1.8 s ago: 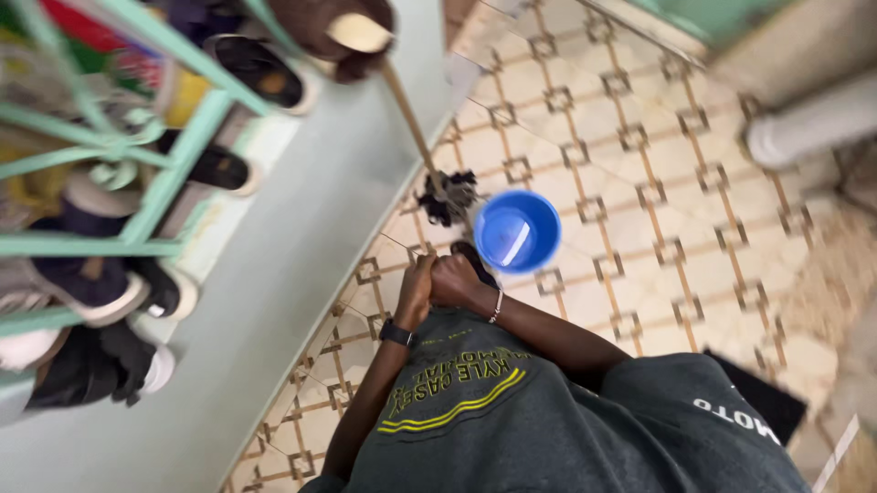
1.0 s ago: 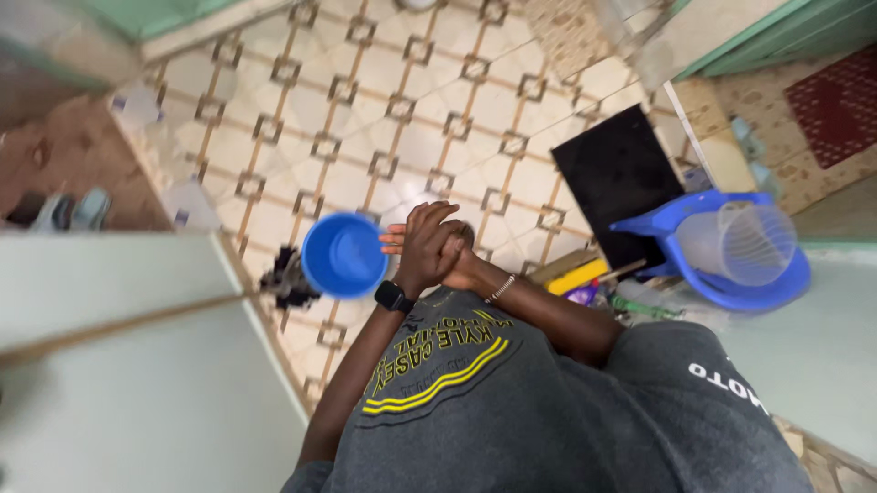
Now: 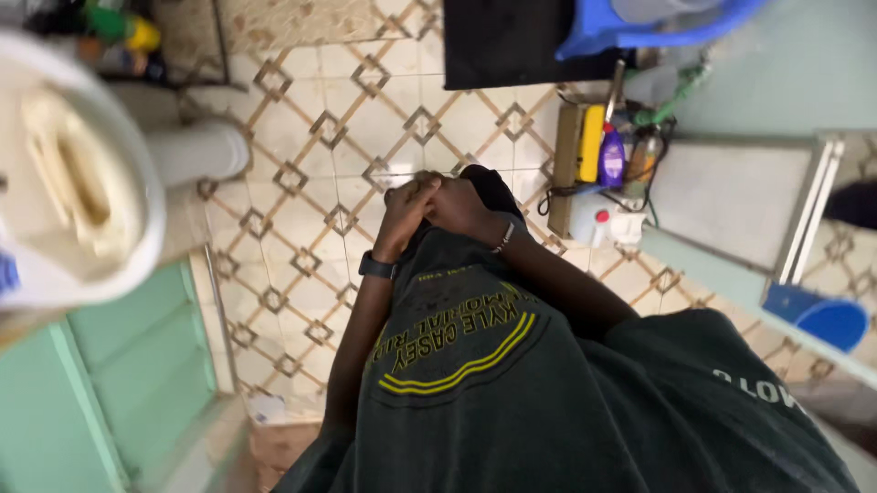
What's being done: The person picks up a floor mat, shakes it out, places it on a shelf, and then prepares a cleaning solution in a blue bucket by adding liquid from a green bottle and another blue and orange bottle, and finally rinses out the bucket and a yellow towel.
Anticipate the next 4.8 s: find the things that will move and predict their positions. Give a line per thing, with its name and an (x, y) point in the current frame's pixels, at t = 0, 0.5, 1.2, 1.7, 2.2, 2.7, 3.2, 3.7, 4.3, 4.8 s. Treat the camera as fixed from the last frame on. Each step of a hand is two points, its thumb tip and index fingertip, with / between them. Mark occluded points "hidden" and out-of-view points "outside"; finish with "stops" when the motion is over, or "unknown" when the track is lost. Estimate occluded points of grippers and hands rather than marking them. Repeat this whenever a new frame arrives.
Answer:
black floor mat with beige underside: (514, 38) (514, 38) (495, 21) outside outside outside (428, 141) (507, 272) (560, 264) (599, 285)
small blue plastic chair: (644, 25) (644, 25) (623, 21) (638, 5) outside stops
left hand: (433, 183)/(437, 194) (445, 60)/(454, 65) (457, 61)/(451, 66) (417, 20)/(407, 35) outside/(421, 7) outside/(322, 0) (406, 85)/(412, 78) (520, 217)/(528, 222) (561, 294)/(575, 265) (620, 304)/(653, 278)
right hand: (421, 209)/(416, 191) (554, 97)/(562, 75) (605, 63)/(611, 45) (605, 33)/(607, 34) (486, 86)/(496, 88) (484, 117)/(467, 113) (488, 179)/(496, 161) (480, 316)/(510, 306) (529, 331)/(556, 331) (537, 307)/(546, 328)

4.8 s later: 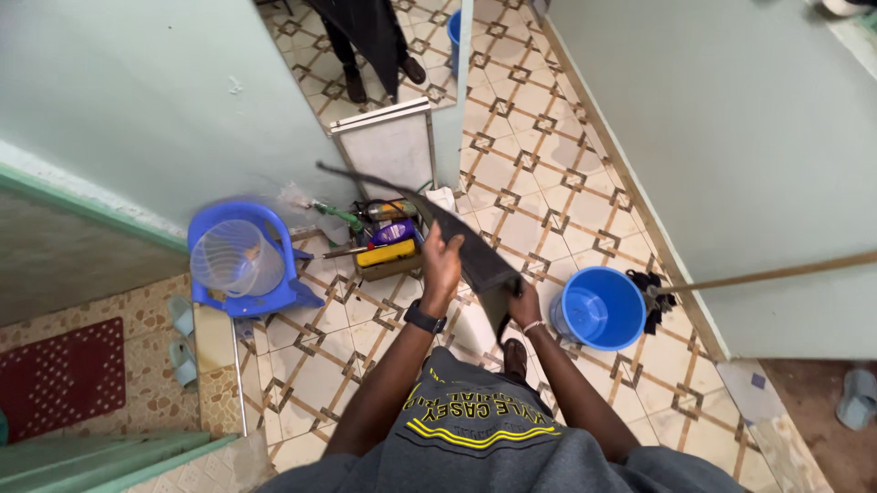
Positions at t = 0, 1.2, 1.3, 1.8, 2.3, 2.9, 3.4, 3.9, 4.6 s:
black floor mat with beige underside: (459, 244) (653, 246) (659, 241) (642, 213) (685, 142) (777, 118) (866, 114) outside outside
left hand: (460, 233)/(433, 217) (629, 179)/(620, 177) (676, 185)/(671, 176) (647, 184)/(666, 112) (594, 94)/(614, 71) (746, 54)/(743, 43) (847, 68)/(829, 77) outside outside
right hand: (490, 289)/(509, 272) (729, 296)/(736, 307) (730, 267)/(731, 265) (707, 217)/(712, 209) (756, 169)/(765, 168) outside outside outside outside

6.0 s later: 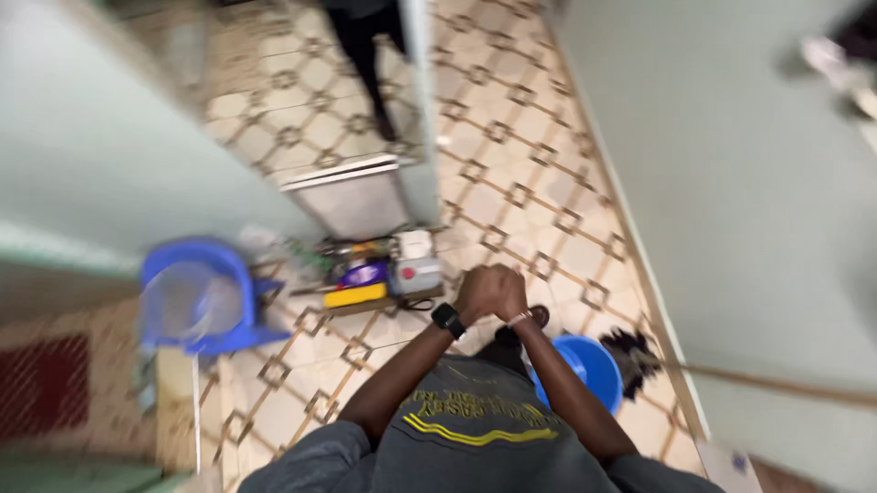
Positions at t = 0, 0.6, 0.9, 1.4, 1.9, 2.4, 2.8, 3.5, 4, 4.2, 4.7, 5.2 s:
small blue plastic chair: (203, 299) (203, 299) (203, 299) (203, 299) (203, 299) (203, 299) (203, 299) (203, 299) (211, 284) (208, 288) (248, 315) (324, 297)
clear plastic bucket: (189, 301) (189, 301) (189, 301) (189, 301) (189, 301) (189, 301) (189, 301) (189, 301) (203, 299) (190, 307) (173, 329) (251, 294)
left hand: (515, 283)/(506, 282) (417, 394)/(414, 370) (401, 448)/(410, 442) outside outside outside outside/(157, 448) (142, 361)/(160, 346) (197, 338)/(200, 335) (183, 349)/(183, 343) (161, 384)/(168, 381) (252, 336)/(252, 311)
right hand: (478, 279)/(481, 274) (417, 373)/(384, 384) (408, 424)/(401, 434) outside outside (227, 489)/outside (188, 427)/(179, 416) (199, 352)/(203, 333) (255, 309)/(261, 304) (241, 325)/(243, 332) (260, 379)/(256, 382) (329, 367)/(324, 358)

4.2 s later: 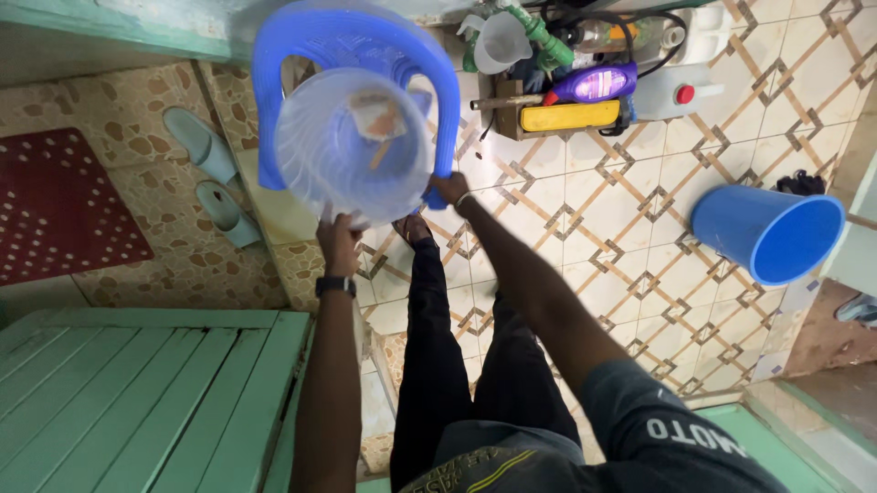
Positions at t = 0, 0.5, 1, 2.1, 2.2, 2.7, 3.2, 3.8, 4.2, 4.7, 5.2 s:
small blue plastic chair: (359, 103) (490, 178) (678, 176) (704, 117) (701, 124) (682, 119) (692, 134) (691, 129) (700, 135) (700, 151) (709, 156)
clear plastic bucket: (354, 147) (433, 227) (717, 218) (701, 110) (691, 113) (695, 107) (700, 126) stops
left hand: (350, 214)/(328, 196) (410, 302)/(405, 289) (653, 275)/(630, 223) (649, 139)/(626, 93) (649, 126)/(630, 83) (645, 144)/(589, 121) (573, 251)/(555, 239) (575, 290)/(565, 279) (572, 297)/(560, 285) (569, 294)/(562, 283) (555, 295)/(552, 291)
right hand: (425, 174)/(425, 182) (512, 272)/(505, 274) (648, 274)/(626, 256) (659, 176)/(647, 158) (658, 171)/(644, 156) (639, 185)/(612, 179) (631, 224)/(612, 218) (629, 195)/(612, 191) (632, 198)/(614, 196) (632, 206)/(614, 204) (623, 200)/(603, 198)

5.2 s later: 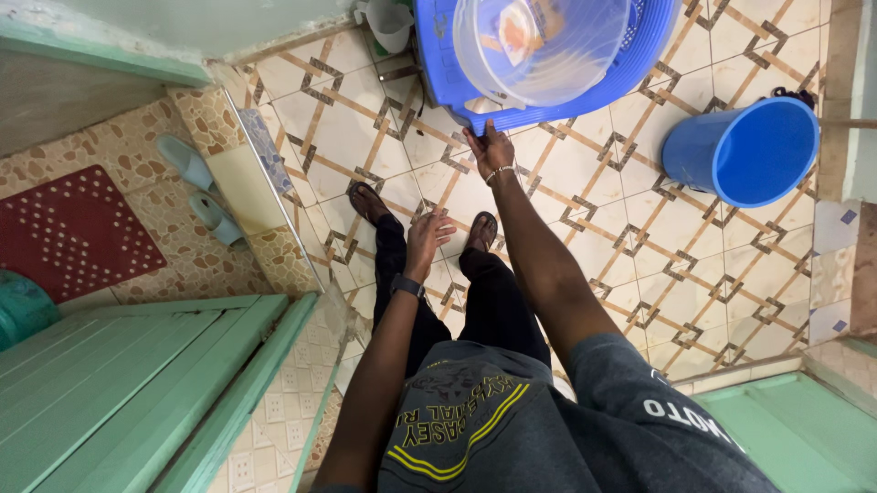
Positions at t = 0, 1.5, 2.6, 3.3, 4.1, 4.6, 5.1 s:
small blue plastic chair: (541, 52) (563, 89) stops
left hand: (436, 211)/(445, 214) (476, 288)/(482, 300) (487, 435)/(496, 416) (616, 421)/(597, 412) (824, 348)/(811, 349) outside outside/(850, 264)
right hand: (492, 117)/(478, 121) (467, 335)/(463, 308) (490, 474)/(476, 455) (582, 446)/(583, 416) (761, 362)/(771, 354) (845, 305)/(865, 288) (857, 284)/(853, 259)

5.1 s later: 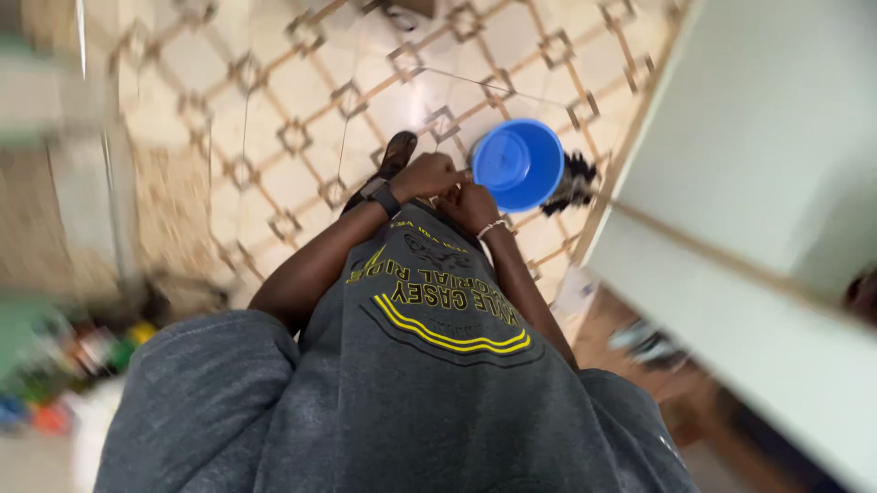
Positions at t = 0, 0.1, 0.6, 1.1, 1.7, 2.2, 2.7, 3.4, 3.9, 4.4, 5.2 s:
green bottle with blue cap: hidden hidden hidden hidden hidden hidden hidden hidden hidden (45, 366) outside
left hand: (467, 178)/(449, 183) (434, 170)/(426, 173) (286, 269)/(297, 260) (211, 370)/(216, 358) (94, 444)/(94, 434) outside/(4, 442) (18, 374)/(33, 421) outside outside outside outside
right hand: (440, 195)/(451, 179) (445, 186)/(444, 180) (407, 206)/(387, 173) outside (125, 396)/(129, 390) (45, 386)/(27, 393) (31, 355)/outside outside unknown

